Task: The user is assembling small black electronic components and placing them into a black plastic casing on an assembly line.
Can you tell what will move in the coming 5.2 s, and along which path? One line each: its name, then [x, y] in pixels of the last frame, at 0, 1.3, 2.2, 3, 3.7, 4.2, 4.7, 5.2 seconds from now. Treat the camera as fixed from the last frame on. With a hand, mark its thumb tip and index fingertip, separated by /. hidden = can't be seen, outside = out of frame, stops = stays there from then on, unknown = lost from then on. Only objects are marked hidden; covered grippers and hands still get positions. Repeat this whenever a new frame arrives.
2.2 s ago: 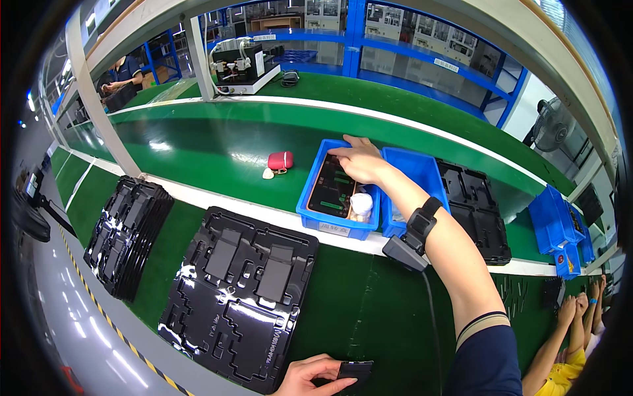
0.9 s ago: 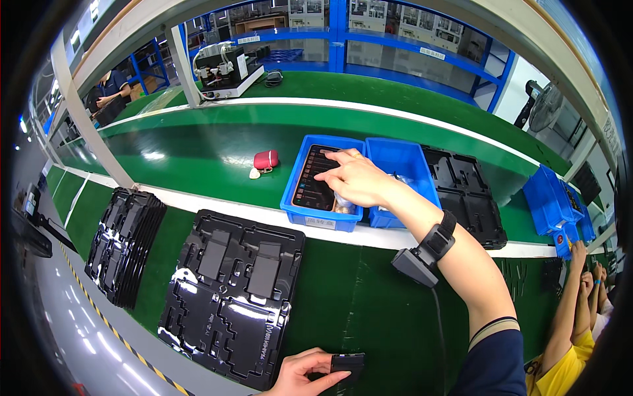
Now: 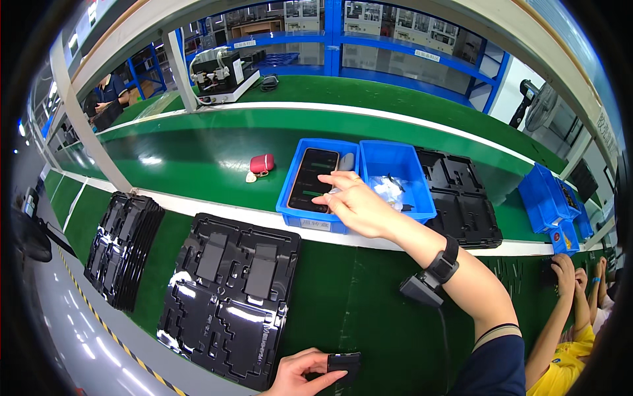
right hand: [328, 200]/[316, 202] [307, 205]/[296, 202] [336, 209]/[326, 210] [322, 204]/[312, 210] [324, 196]/[316, 200] [337, 196]/[337, 189] [345, 190]/[329, 178] [325, 212]/[310, 210]

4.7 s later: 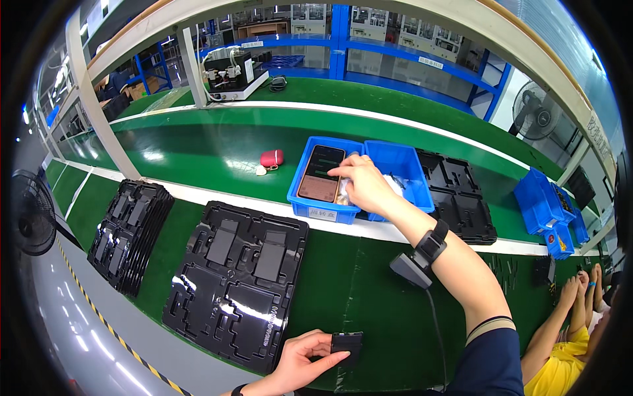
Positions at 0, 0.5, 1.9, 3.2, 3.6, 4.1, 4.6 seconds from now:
right hand: [351, 184]/[336, 173] [332, 204]/[318, 201] [356, 171]/[349, 160] [349, 160]/[338, 157] [337, 176]/[334, 181] [332, 177]/[329, 178] [335, 161]/[326, 161]

